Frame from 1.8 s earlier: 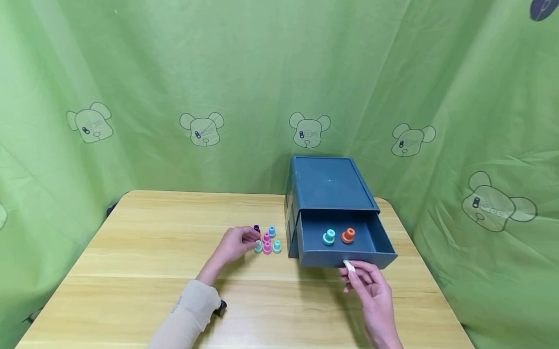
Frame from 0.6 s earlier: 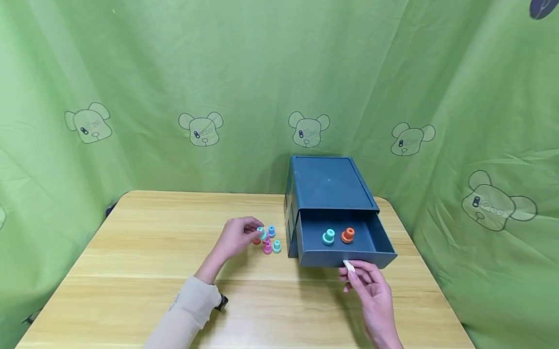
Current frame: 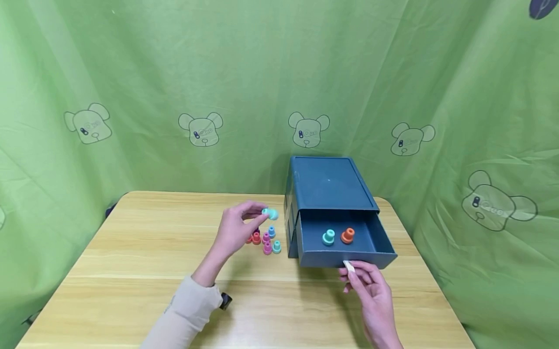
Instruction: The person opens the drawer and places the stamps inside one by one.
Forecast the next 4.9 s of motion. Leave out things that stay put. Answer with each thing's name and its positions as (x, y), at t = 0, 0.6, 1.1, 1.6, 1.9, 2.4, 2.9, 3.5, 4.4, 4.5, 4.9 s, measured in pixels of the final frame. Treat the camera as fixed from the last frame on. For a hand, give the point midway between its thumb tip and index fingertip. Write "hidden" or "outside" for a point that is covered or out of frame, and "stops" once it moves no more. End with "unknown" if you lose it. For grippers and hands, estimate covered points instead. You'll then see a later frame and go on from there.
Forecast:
mint green stamp: (271, 213) (289, 210) (305, 213) (314, 216) (317, 218) (320, 220) (320, 225) (316, 230) (314, 226) stops
left hand: (282, 211) (299, 209) (315, 213) (325, 217) (330, 219) (334, 222) (335, 223) (335, 222) (320, 190) stops

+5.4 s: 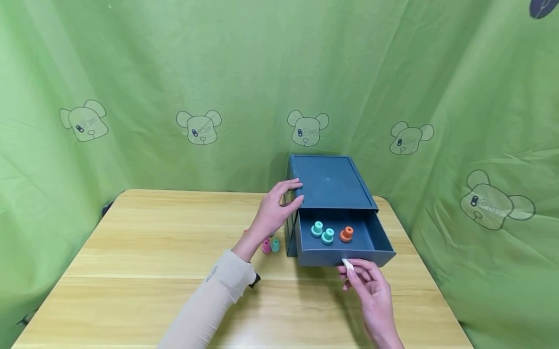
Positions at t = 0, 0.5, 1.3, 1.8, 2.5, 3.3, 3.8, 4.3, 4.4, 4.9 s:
blue plastic drawer with white tab: (343, 239) (341, 234) (339, 228) (337, 224) (335, 218) (335, 218) (334, 214) stops
right hand: (360, 264) (358, 256) (355, 241) (352, 231) (349, 222) (348, 220) (348, 216) (353, 218) (354, 223) (343, 231)

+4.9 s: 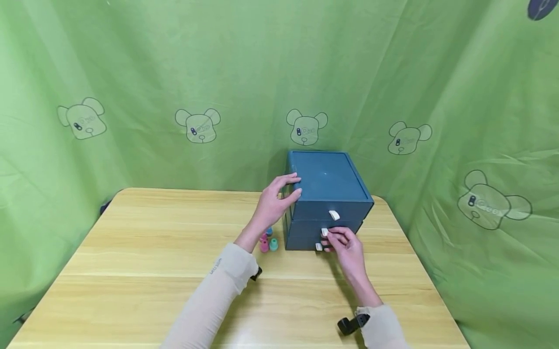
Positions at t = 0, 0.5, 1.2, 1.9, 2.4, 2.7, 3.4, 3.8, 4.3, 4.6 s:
blue plastic drawer with white tab: (325, 230) (325, 229) (325, 230) (326, 233) (327, 235) (328, 236) (329, 238) (329, 241) (331, 244) (330, 246)
right hand: (341, 231) (340, 231) (340, 233) (342, 238) (343, 242) (344, 244) (345, 251) (346, 255) (348, 259) (349, 263)

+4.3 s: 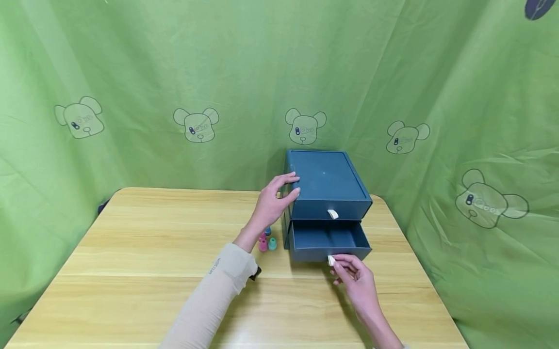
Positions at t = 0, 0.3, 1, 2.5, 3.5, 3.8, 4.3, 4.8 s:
right hand: (346, 258) (347, 262) (347, 264) (349, 271) (351, 277) stops

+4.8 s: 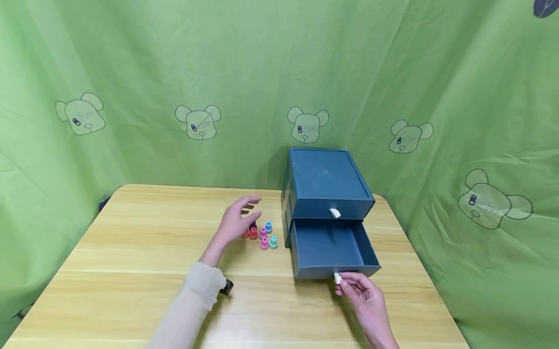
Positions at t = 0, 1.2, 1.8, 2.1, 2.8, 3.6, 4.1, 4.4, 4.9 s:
coral red stamp: (245, 234) (245, 231) (256, 214) (274, 213) (315, 228) (346, 238) (348, 243) stops
left hand: (275, 205) (262, 230) (274, 214) (290, 214) (330, 227) (359, 238) (361, 242) stops

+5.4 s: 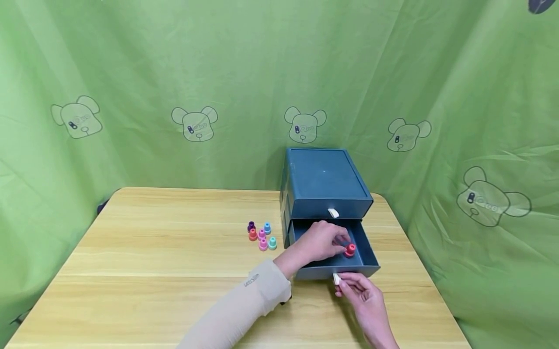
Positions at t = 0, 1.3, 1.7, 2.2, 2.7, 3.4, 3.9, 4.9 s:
coral red stamp: (252, 235) (252, 235) (252, 235) (252, 235) (253, 235) (253, 233) (256, 225) (273, 222)
left hand: (361, 245) (294, 207) (276, 215) (269, 226) (269, 232) (268, 228) (268, 222) (284, 220)

